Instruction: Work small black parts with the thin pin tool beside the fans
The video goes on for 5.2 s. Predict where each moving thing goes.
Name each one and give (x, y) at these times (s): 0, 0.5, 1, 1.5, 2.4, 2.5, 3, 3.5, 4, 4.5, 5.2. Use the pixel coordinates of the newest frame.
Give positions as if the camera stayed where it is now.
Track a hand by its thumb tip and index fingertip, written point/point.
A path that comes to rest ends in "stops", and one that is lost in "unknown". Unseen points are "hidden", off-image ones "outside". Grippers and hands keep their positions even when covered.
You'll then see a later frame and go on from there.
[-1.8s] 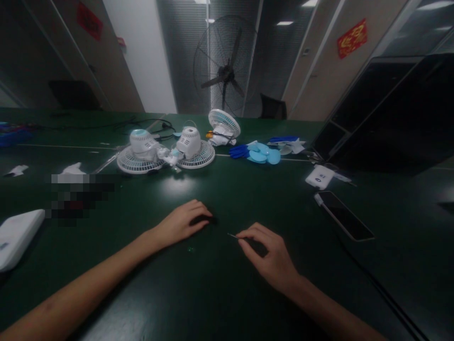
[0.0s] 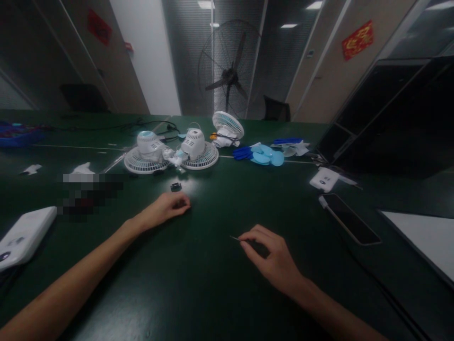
thin pin tool with dark handle: (251, 244) (251, 246) (250, 246) (250, 246) (250, 247) (250, 247) (250, 247) (249, 250) (249, 245) (243, 251) (251, 246)
small black plastic housing: (176, 187) (176, 187) (176, 186) (175, 186) (173, 186) (173, 186) (214, 232) (218, 238) (222, 240) (222, 240) (210, 224)
tiny green circuit board: (178, 207) (169, 189) (176, 184) (176, 184) (175, 185) (175, 185) (222, 235) (225, 239) hidden hidden hidden
left hand: (188, 209)/(188, 208) (172, 184)/(171, 178) (176, 186)/(176, 182) (176, 185)/(175, 183) (177, 188)/(175, 184) (176, 187)/(175, 185) (220, 237)/(222, 236) (222, 246)/(227, 240) (223, 250)/(232, 240) (226, 250)/(233, 239) (205, 227)/(216, 226)
right hand: (245, 243)/(239, 243) (244, 244)/(239, 244) (244, 244)/(238, 244) (243, 245)/(238, 244) (244, 246)/(238, 246) (244, 246)/(238, 246) (245, 246)/(239, 247) (244, 249)/(238, 249) (243, 244)/(236, 243) (237, 249)/(231, 247) (244, 245)/(238, 243)

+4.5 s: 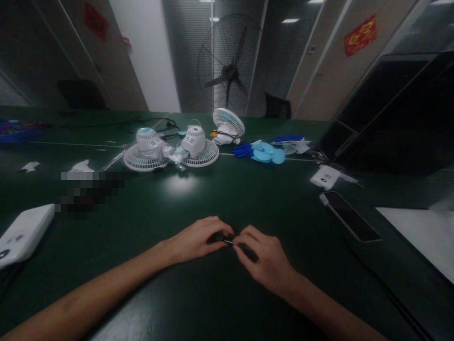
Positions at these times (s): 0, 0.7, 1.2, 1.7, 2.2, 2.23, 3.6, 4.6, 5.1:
thin pin tool with dark handle: (245, 248) (253, 243) stops
small black plastic housing: (223, 238) (211, 221) (160, 181) (159, 181) (159, 181) (159, 181) (160, 181) (168, 186) (225, 237)
left hand: (227, 248)/(234, 237) (206, 224)/(217, 223) (158, 183)/(160, 179) (147, 189)/(145, 187) (156, 180)/(154, 175) (156, 180)/(154, 175) (162, 181)/(160, 178) (170, 187)/(170, 185) (222, 243)/(229, 242)
right hand: (238, 247)/(233, 245) (246, 242)/(239, 241) stops

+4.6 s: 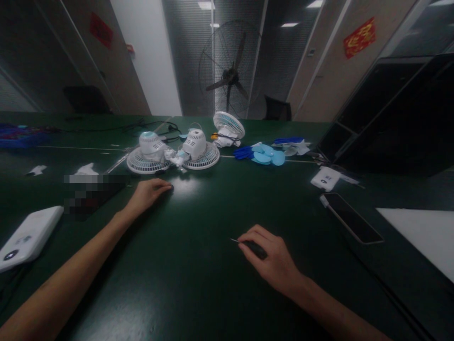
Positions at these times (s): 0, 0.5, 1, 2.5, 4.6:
small black plastic housing: (170, 189) (225, 238) (224, 239) (223, 240) (159, 177)
left hand: (172, 189)/(172, 187) (223, 244)/(229, 243) (224, 246)/(224, 245) (224, 249)/(235, 240) unknown

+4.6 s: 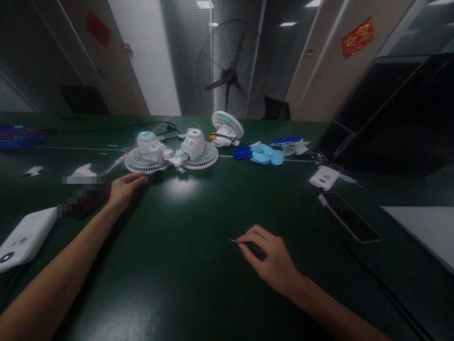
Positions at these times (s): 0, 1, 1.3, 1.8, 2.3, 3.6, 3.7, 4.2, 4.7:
small black plastic housing: (157, 177) (157, 177) (157, 177) (157, 176) (157, 177) (216, 238) stops
right hand: (244, 245)/(238, 244) (244, 246)/(237, 245) (244, 245)/(237, 244) (244, 245)/(237, 244) (244, 245)/(237, 243) (243, 248)/(236, 247) (243, 248)/(236, 248) (239, 245)/(235, 246) (237, 252)/(232, 250)

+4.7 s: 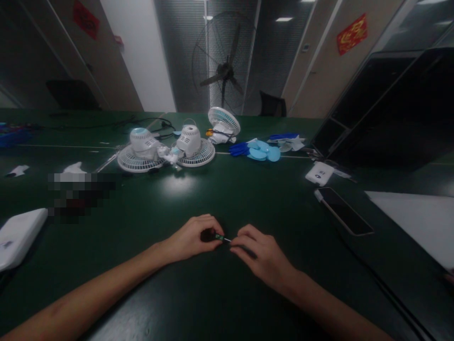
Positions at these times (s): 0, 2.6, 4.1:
thin pin tool with dark handle: (241, 246) (287, 167) (284, 167)
small black plastic housing: (211, 235) (161, 188) (164, 188)
left hand: (220, 245)/(223, 239) (155, 187)/(151, 186) (163, 188)/(163, 184)
right hand: (235, 249)/(230, 247) (281, 167)/(283, 166) (280, 166)/(279, 173)

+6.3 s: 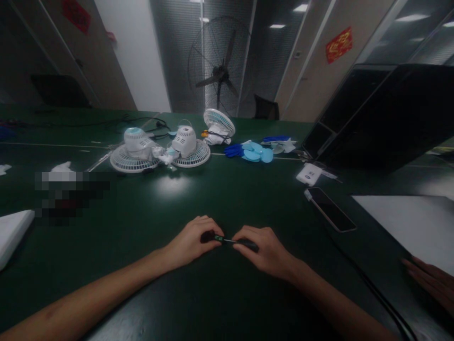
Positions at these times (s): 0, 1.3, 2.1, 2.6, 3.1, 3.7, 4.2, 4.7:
small black plastic housing: (212, 237) (212, 242) (154, 182) (155, 182) (155, 182) (157, 182) (158, 183) (179, 200)
left hand: (221, 246)/(223, 240) (215, 252)/(222, 241) (153, 186)/(152, 179) (149, 182)/(145, 183) (152, 179)/(151, 175) (157, 182)/(156, 180) (158, 183)/(158, 180) (185, 204)/(185, 206)
right hand: (237, 247)/(233, 244) (238, 240)/(233, 235) (239, 240)/(234, 236) stops

